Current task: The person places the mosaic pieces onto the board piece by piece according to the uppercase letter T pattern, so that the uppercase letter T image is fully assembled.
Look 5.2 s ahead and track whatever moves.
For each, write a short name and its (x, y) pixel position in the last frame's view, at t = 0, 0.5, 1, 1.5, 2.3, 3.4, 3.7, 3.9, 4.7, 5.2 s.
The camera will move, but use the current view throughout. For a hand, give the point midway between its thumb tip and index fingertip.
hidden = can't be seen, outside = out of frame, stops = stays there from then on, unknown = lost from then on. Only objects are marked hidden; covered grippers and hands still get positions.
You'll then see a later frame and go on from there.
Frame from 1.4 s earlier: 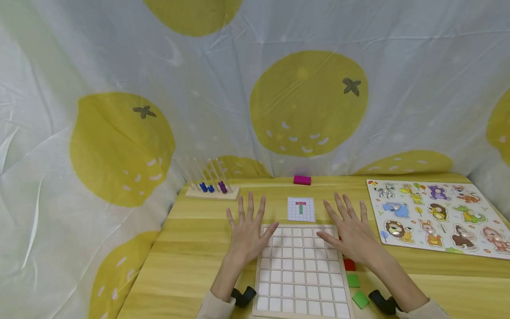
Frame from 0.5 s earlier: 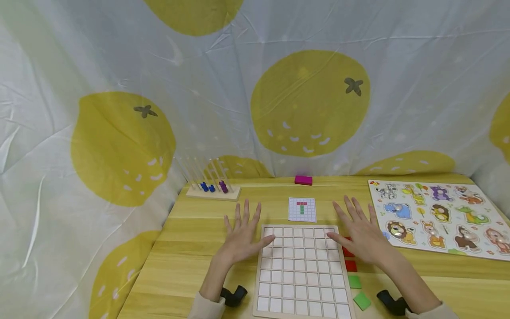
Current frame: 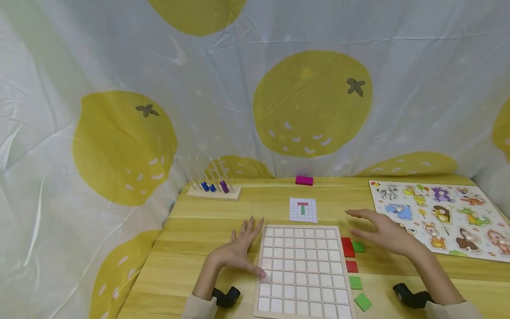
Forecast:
red square mosaic tile: (347, 242) (347, 242) (347, 244) (346, 242) (348, 236) (318, 233) (312, 235) (311, 233) (313, 234) (313, 238)
right hand: (343, 222) (347, 243) (344, 247) (342, 243) (345, 239) (315, 236) (308, 238) stops

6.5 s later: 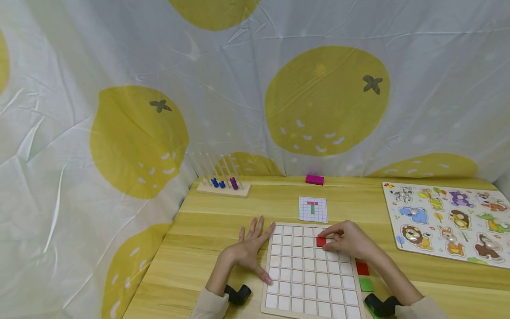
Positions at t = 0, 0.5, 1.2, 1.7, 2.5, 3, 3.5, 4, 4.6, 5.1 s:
red square mosaic tile: (359, 256) (359, 256) (359, 256) (360, 253) (360, 241) (319, 238) (311, 242) stops
right hand: (315, 244) (314, 244) (353, 246) (358, 255) (355, 244) (316, 241) (307, 246) (305, 243) (311, 239) (355, 260)

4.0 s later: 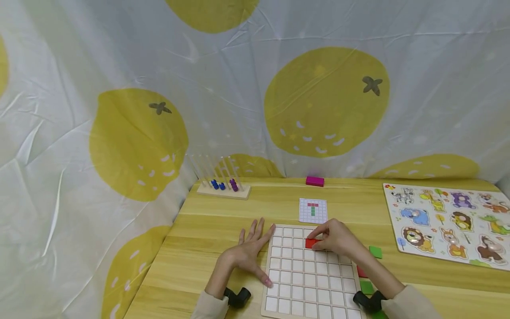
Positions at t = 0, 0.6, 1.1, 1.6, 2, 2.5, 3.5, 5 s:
red square mosaic tile: (362, 273) (362, 273) (362, 273) (363, 273) (364, 270) (371, 268) (324, 245) (308, 242)
right hand: (305, 245) (311, 241) (356, 262) (363, 274) (361, 271) (369, 271) (321, 248) (304, 248)

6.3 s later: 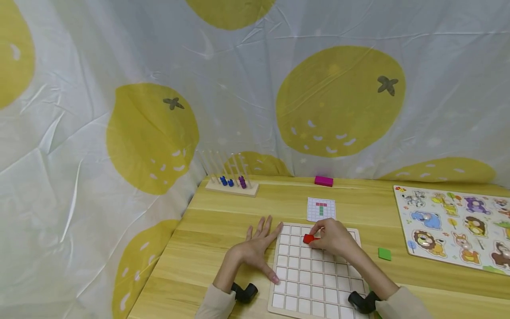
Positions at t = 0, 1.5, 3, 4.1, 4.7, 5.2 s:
green square mosaic tile: (385, 253) hidden (380, 257) (320, 254) stops
right hand: (305, 244) (322, 244) (377, 259) (318, 259) (316, 258) (313, 258)

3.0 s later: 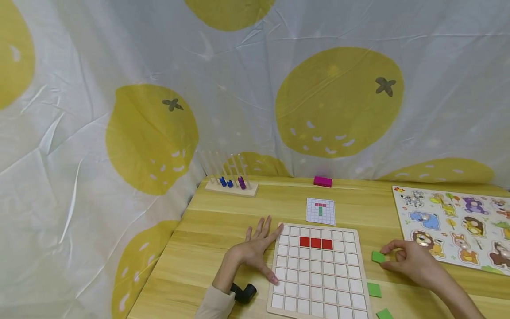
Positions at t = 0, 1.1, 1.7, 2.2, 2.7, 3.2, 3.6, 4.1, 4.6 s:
green square mosaic tile: (379, 257) (319, 254) stops
right hand: (376, 259) (317, 259) (315, 258) (312, 258) (312, 256) (318, 257) (353, 270) (375, 292) (375, 292)

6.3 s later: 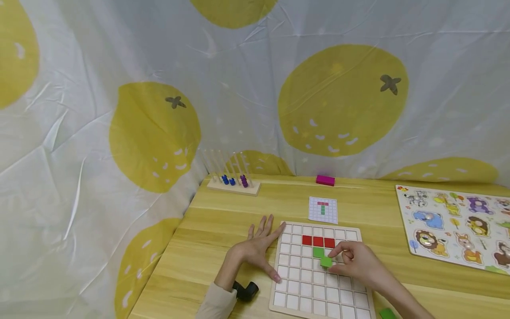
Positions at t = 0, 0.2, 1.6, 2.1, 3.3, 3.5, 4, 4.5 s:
right hand: (324, 267) (320, 266) (315, 270) (315, 269) (379, 307) (380, 309) stops

